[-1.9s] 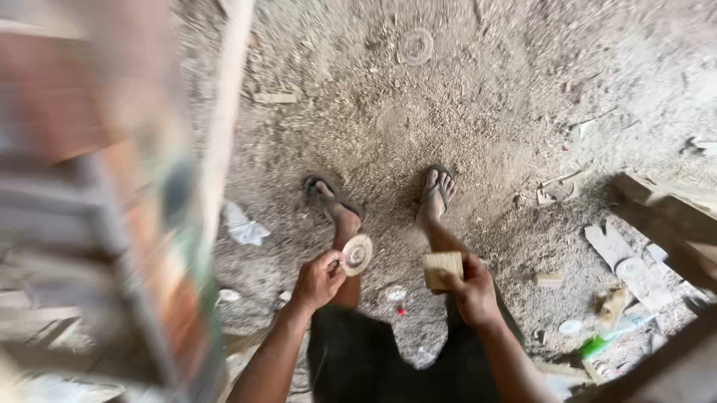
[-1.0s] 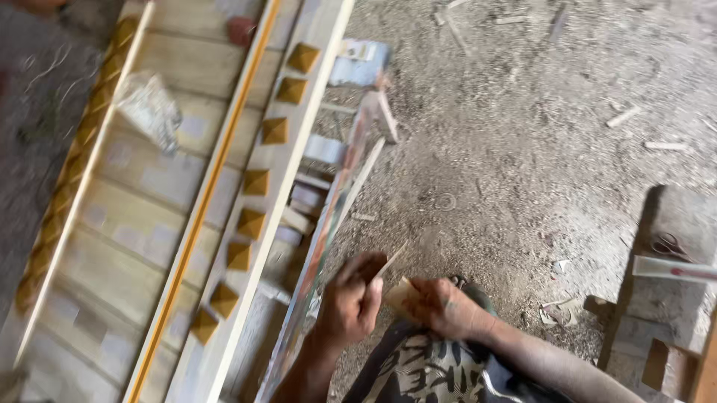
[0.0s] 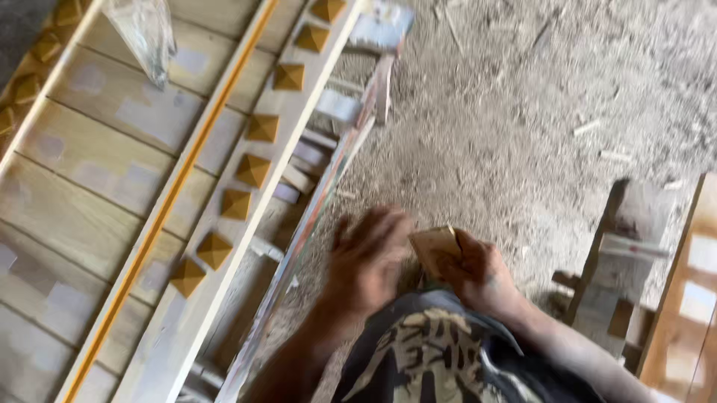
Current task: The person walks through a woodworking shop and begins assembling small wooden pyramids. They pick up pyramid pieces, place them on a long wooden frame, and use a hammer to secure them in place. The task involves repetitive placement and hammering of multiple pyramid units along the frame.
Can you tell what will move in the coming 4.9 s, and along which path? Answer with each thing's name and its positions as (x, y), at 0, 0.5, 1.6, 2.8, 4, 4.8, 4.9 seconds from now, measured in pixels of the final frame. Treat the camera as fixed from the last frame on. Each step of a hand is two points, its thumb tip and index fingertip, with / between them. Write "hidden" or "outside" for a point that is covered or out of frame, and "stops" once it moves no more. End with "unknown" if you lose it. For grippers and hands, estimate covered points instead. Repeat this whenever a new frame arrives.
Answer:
round sanding disc: (387, 222) (422, 174) (540, 84) (441, 137) (275, 333) (222, 331) (206, 330)
small wooden pyramid: (435, 251) (482, 191) (545, 117) (479, 149) (258, 186) (217, 223) (219, 220)
left hand: (399, 247)/(407, 223) (452, 203)/(457, 179) (557, 135)/(566, 91) (475, 169)/(478, 137) (274, 335)/(275, 322) (220, 334)/(231, 329) (204, 338)/(210, 329)
right hand: (443, 260)/(435, 253) (470, 211)/(479, 186) (536, 141)/(578, 115) (487, 139)/(490, 129) (243, 166)/(247, 169) (215, 218)/(220, 213) (217, 216)/(221, 210)

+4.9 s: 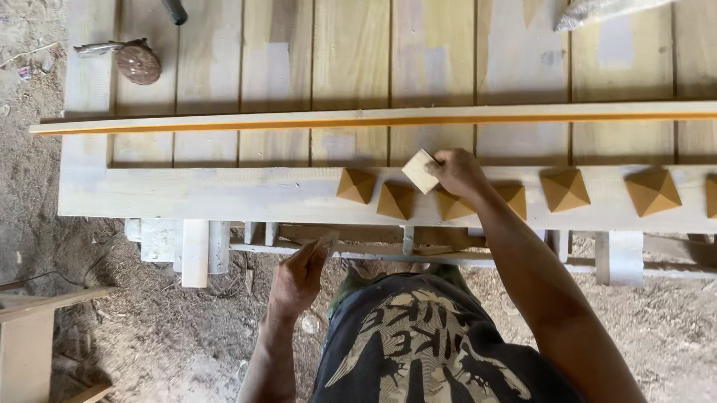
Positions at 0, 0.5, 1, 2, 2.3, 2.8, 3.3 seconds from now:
round sanding disc: (325, 244) (285, 227) (259, 209) (332, 211) (296, 200) (284, 211) (295, 209)
small wooden pyramid: (356, 185) (356, 185) (366, 179) (392, 212) (390, 205) (395, 220) (395, 220)
small wooden pyramid: (395, 200) (395, 200) (395, 200) (395, 200) (395, 200) (396, 200) (390, 222)
left hand: (320, 252)/(326, 243) (282, 230)/(292, 221) (270, 214)/(278, 198) (323, 213)/(345, 199) (309, 212)/(321, 193) (289, 220)/(294, 209) (308, 219)/(317, 207)
right hand: (426, 166)/(432, 163) (408, 174)/(423, 142) (380, 179)/(368, 167) (372, 221)/(379, 201) (386, 212)/(388, 196) (382, 188)/(402, 159) (405, 217)/(404, 223)

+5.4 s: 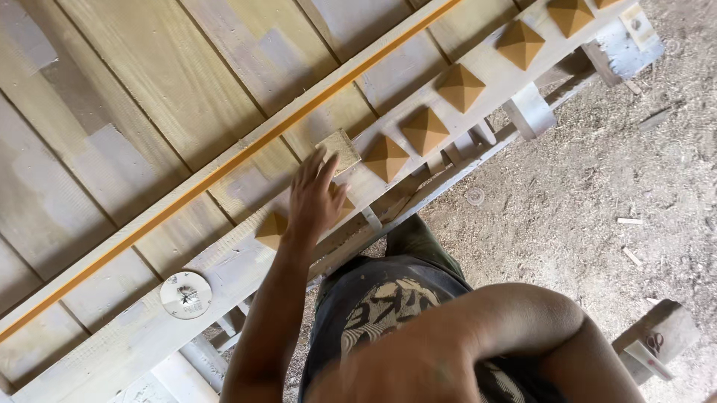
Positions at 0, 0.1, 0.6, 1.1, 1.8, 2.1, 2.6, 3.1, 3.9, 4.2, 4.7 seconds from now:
small wooden pyramid: (339, 151) (345, 152) (385, 149) (353, 171) stops
small wooden pyramid: (343, 208) (343, 208) (359, 185) (318, 210) stops
small wooden pyramid: (384, 158) (384, 158) (396, 148) (406, 139) (389, 161) (404, 134) (392, 131) stops
small wooden pyramid: (460, 87) (460, 87) (460, 87) (466, 90) (502, 115) (498, 116) (536, 36) (533, 40) (513, 87) (504, 87) (460, 88)
left hand: (342, 190)/(330, 159) (348, 174)/(339, 142) (343, 192)/(329, 176) (420, 160)/(387, 126) (373, 141)/(378, 148) (397, 126)/(395, 119) (492, 102)/(475, 58) (516, 90)/(490, 61) (482, 117)/(469, 116) (477, 148)/(464, 145) (433, 148)/(415, 126)
right hand: outside (356, 330)/(335, 321) (377, 193)/(363, 151) (456, 135)/(447, 91) (502, 101)/(488, 105) (513, 120)/(499, 104) (520, 66)/(507, 51) (506, 84)/(481, 83) (488, 113)/(478, 116) (482, 97)/(476, 98) (458, 129)/(443, 107)

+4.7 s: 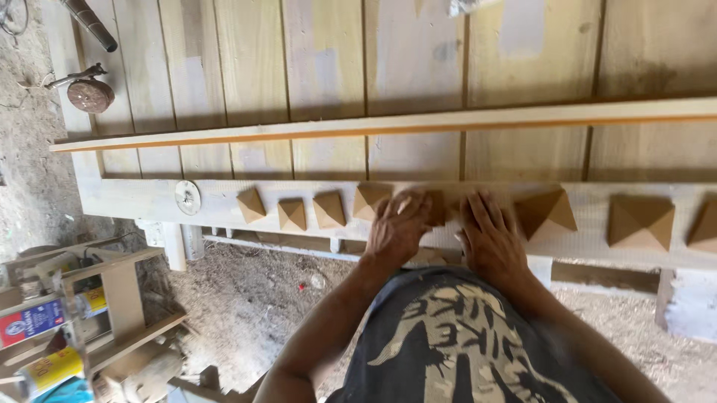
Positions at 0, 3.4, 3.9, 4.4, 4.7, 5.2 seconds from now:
claw hammer: hidden outside outside outside (632, 273) (637, 298)
small wooden pyramid: (429, 207) hidden hidden (421, 193) stops
small wooden pyramid: (465, 209) hidden hidden hidden (472, 194) (472, 194)
small wooden pyramid: (706, 227) (706, 227) (706, 227) (706, 227) (706, 227) outside
left hand: (429, 231)/(427, 201) outside unknown
right hand: (461, 234)/(463, 205) outside outside outside outside outside

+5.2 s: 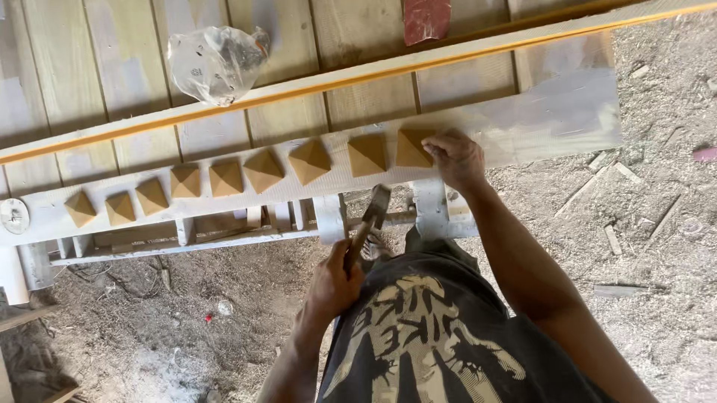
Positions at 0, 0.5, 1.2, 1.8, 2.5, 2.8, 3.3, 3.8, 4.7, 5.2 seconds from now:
claw hammer: (367, 222) (421, 173) (421, 177) (369, 206) (371, 222) (373, 223) (378, 221) (387, 208) (385, 169) (392, 168)
left hand: (354, 260)/(354, 239) (408, 216)/(400, 208) (406, 220)/(394, 205) (375, 244)/(373, 244) (385, 256)/(381, 255) (385, 256)/(384, 258) (387, 257)/(389, 259) (394, 247)/(398, 246) (397, 218)/(396, 214) (404, 212)/(405, 209)
right hand: (428, 144)/(427, 143) (429, 148)/(425, 154) (422, 153)/(423, 160) (460, 144)/(448, 139) (443, 131)/(434, 127) (445, 126)/(441, 125) (436, 115)/(426, 114) (408, 138)/(404, 137) (414, 145)/(414, 140) (413, 147)/(414, 144)

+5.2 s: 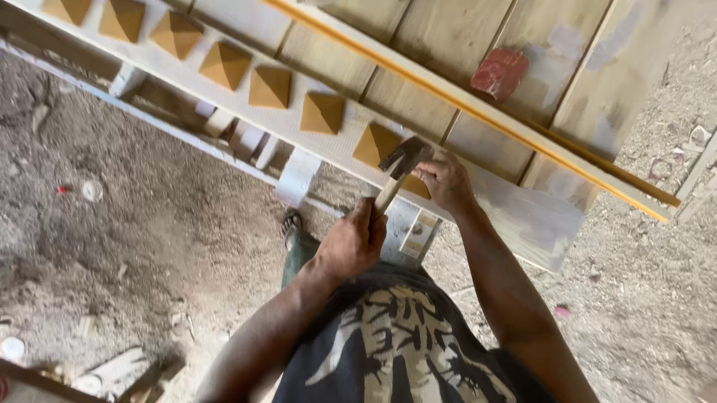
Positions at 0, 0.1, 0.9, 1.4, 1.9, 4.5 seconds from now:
claw hammer: (397, 176) (391, 184) (307, 197) (319, 193) (320, 202) (319, 118)
small wooden pyramid: (416, 185) (415, 185) (442, 178) stops
left hand: (379, 219)/(379, 217) (378, 221)/(375, 218) (306, 238)/(306, 249) (314, 233)/(312, 237) (315, 238)/(313, 243) (287, 164)/(282, 163)
right hand: (413, 171)/(415, 169) (414, 171)/(416, 168) (487, 170)/(479, 170) (465, 188)/(467, 188) (382, 130)/(379, 129) (412, 158)/(405, 157)

